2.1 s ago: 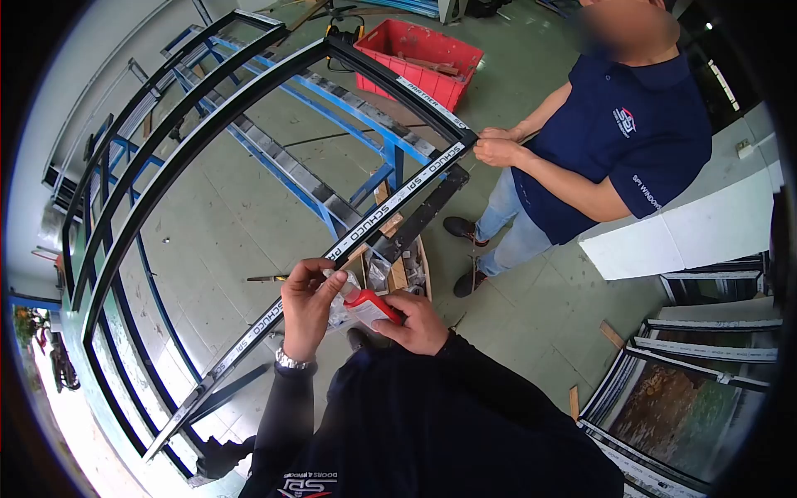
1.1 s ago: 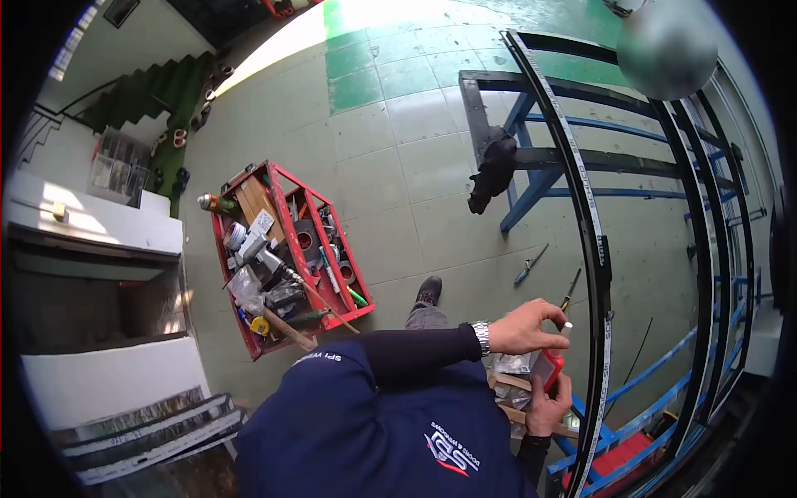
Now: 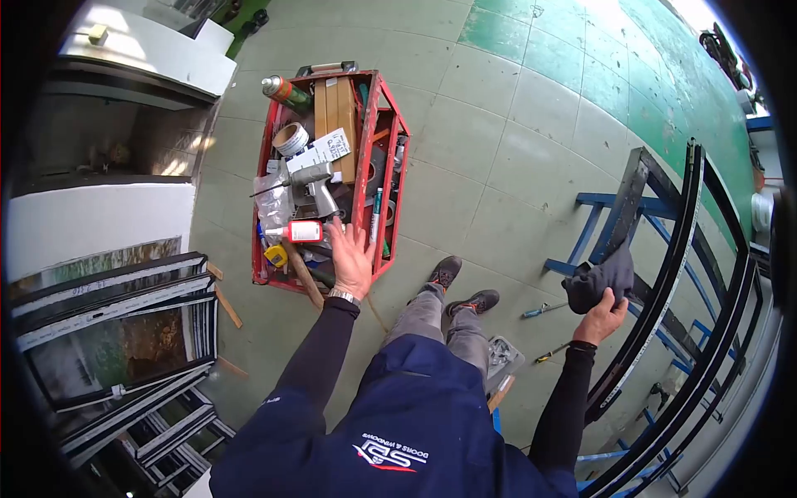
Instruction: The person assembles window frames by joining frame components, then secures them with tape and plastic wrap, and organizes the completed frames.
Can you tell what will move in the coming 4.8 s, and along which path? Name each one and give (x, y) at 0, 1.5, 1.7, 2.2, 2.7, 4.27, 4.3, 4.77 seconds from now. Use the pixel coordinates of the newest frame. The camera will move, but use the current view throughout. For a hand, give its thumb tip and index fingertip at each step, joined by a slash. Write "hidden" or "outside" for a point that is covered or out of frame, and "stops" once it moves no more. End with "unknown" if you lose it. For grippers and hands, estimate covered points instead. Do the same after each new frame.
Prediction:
black cloth: (598, 279) (612, 240) stops
clear plastic bag: (273, 199) (270, 206) (244, 216) hidden hidden (319, 213) stops
left hand: (324, 227)/(338, 217) (260, 221)/(254, 224) (204, 214)/(209, 221) (248, 231)/(237, 236) (246, 289)/(245, 296) (366, 85)/(386, 103) (374, 79)/(392, 98) (377, 22)/(395, 36)
right hand: (613, 289)/(617, 287) (606, 259)/(617, 261) (550, 313)/(555, 316) (541, 360)/(540, 362) (494, 231)/(497, 230) (304, 44)/(307, 42) (299, 49)/(302, 47) (305, 176)/(300, 184)

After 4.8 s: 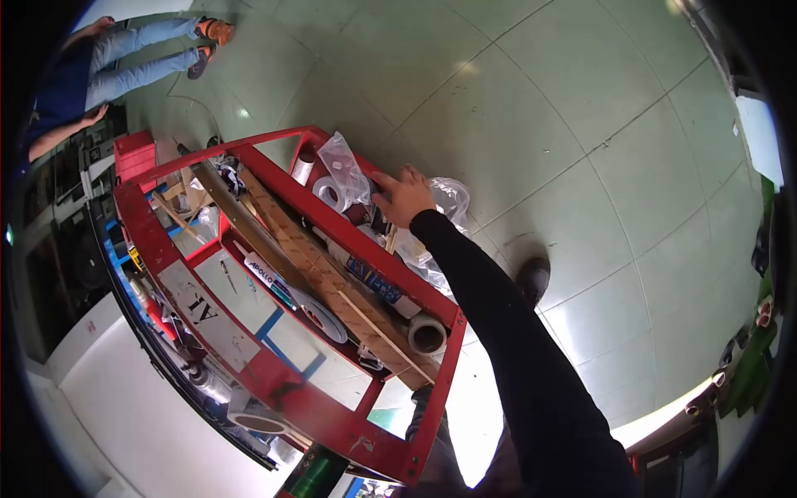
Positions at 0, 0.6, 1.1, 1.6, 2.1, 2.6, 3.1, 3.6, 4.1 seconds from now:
clear plastic bag: (344, 169) (375, 171) outside (220, 474) (157, 408) (182, 397) (181, 395) (167, 374) (168, 371)
left hand: outside/(397, 481) outside/(432, 494) outside (226, 497)/(225, 496) (162, 427)/(165, 428) (169, 396)/(171, 394) (166, 387)/(167, 387) (158, 373)/(158, 374) (157, 375)/(160, 375)
right hand: (380, 202)/(381, 174) (387, 205)/(391, 185) outside (227, 496)/(225, 491) (154, 424)/(151, 420) (154, 379)/(154, 377) (162, 391)/(163, 392) (152, 373)/(152, 375) (151, 371)/(153, 370)

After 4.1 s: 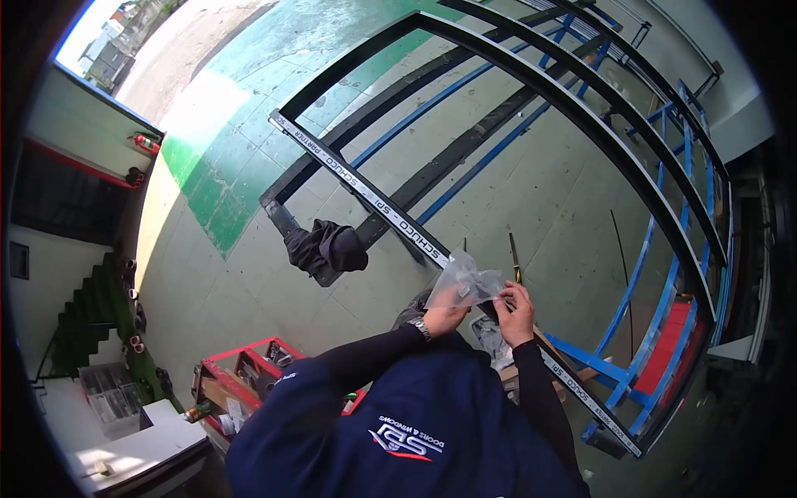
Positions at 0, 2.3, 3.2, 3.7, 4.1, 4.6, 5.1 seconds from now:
clear plastic bag: (464, 283) hidden hidden (499, 309) (503, 315) (506, 325) hidden

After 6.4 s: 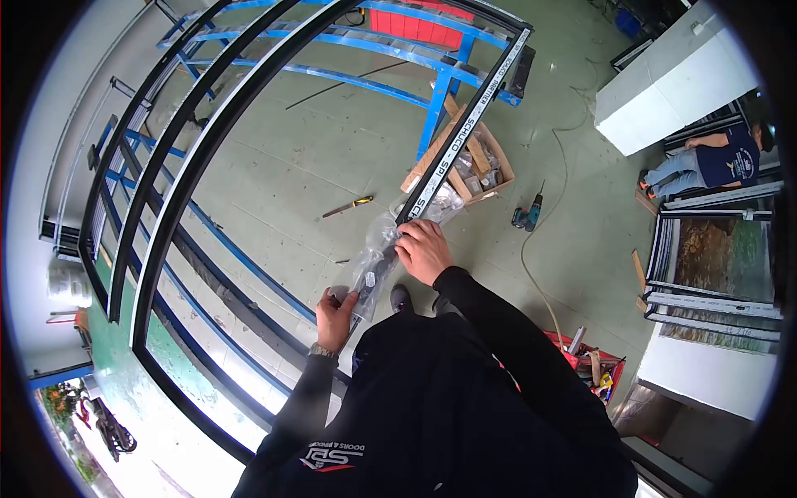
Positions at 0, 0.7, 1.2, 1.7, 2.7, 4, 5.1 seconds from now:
clear plastic bag: (372, 265) (400, 239) (382, 254) (387, 256) (384, 263) hidden (376, 286)
roll of white printed tape: (581, 452) (581, 452) (581, 452) hidden hidden (565, 452) (425, 234)
left hand: (354, 294)/(348, 292) (398, 264)/(393, 245) (412, 263)/(403, 242) (405, 257)/(401, 241) (413, 243)/(408, 233) (396, 241)/(387, 234) (393, 237)/(395, 236)
right hand: (401, 249)/(400, 242) (406, 256)/(401, 239) (404, 237)/(407, 229) (411, 243)/(414, 241) (432, 282)/(439, 269) (560, 451)/(563, 453) (410, 261)/(414, 231)

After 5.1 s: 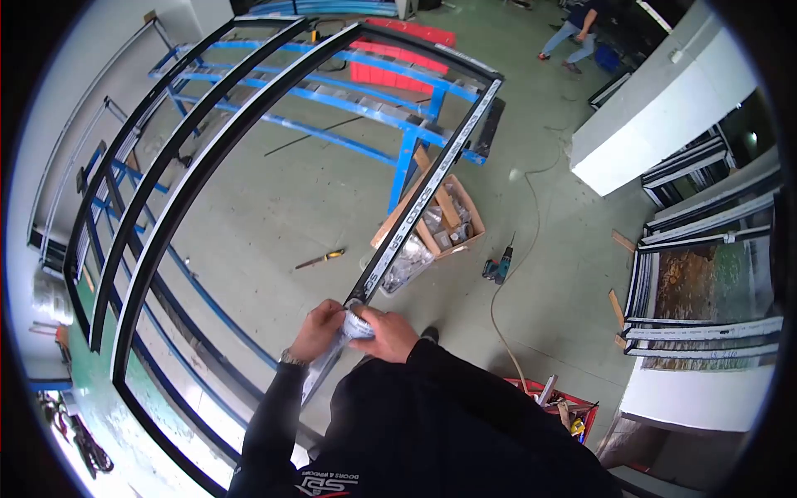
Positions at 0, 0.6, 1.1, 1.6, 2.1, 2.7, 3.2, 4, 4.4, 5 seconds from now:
clear plastic bag: (326, 359) (320, 327) (342, 340) (311, 342) (309, 346) (313, 345) (314, 346) (334, 335) (314, 342) (340, 324)
roll of white printed tape: (359, 325) (355, 291) (350, 299) (307, 293) (279, 299) (336, 327) (361, 321) (325, 249) (283, 272) (379, 298)
left hand: (342, 315)/(344, 313) (347, 296)/(342, 295) (348, 299)/(341, 301) (344, 308)/(335, 309) (344, 320)/(336, 310) (343, 322)/(336, 316) (348, 320)/(337, 317) (340, 285)/(339, 293) (353, 304)/(329, 305) (358, 318)/(338, 304)
right hand: (354, 340)/(358, 311) (363, 333)/(371, 315) (371, 332)/(369, 314) (329, 317)/(349, 303) (318, 302)/(319, 300) (349, 305)/(361, 308) (364, 318)/(373, 328) (374, 325)/(376, 319) (296, 293)/(319, 295) (389, 321)/(392, 325)

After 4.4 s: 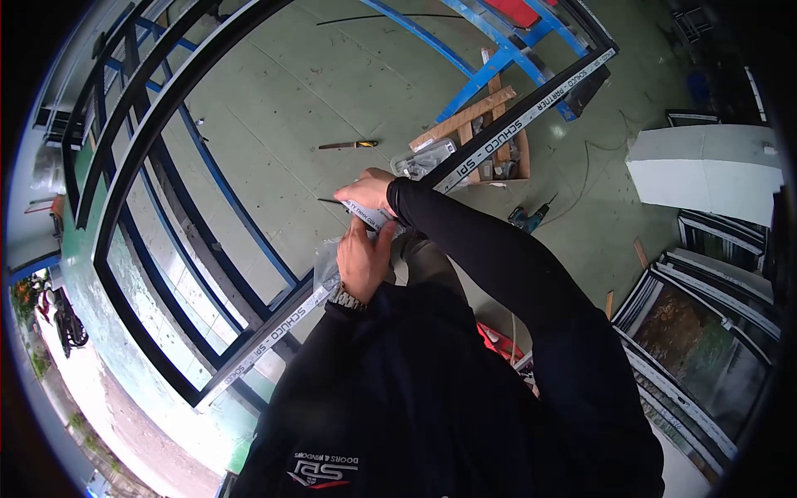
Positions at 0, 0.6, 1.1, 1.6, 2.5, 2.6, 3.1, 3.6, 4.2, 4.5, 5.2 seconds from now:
clear plastic bag: (334, 259) (370, 243) (364, 249) (345, 259) (339, 258) (341, 254) (350, 227) (347, 220) (347, 220) (347, 220) (358, 241)
roll of white printed tape: (365, 209) (424, 248) (367, 177) (377, 216) (410, 261) (408, 257) (401, 255) (363, 250) (304, 240) (324, 259) (398, 309)
black window handle: hidden hidden hidden hidden (338, 263) (340, 259) (345, 227) stops
left hand: (399, 229)/(367, 220) (396, 244)/(373, 217) (380, 183)/(375, 183) (368, 267)/(354, 245) (320, 279)/(308, 274) (320, 271)/(313, 272) (336, 227)/(346, 226) (362, 225)/(366, 225) (311, 254)/(321, 247) (358, 292)/(319, 262) (371, 273)/(352, 251)
right hand: (330, 195)/(356, 203) (423, 251)/(422, 255) (420, 256)/(422, 252) (355, 189)/(363, 206) (401, 265)/(404, 256) (399, 264)/(402, 257) (387, 269)/(397, 255) (375, 231)/(373, 208) (287, 255)/(313, 240) (306, 250)/(317, 255) (390, 299)/(389, 296)

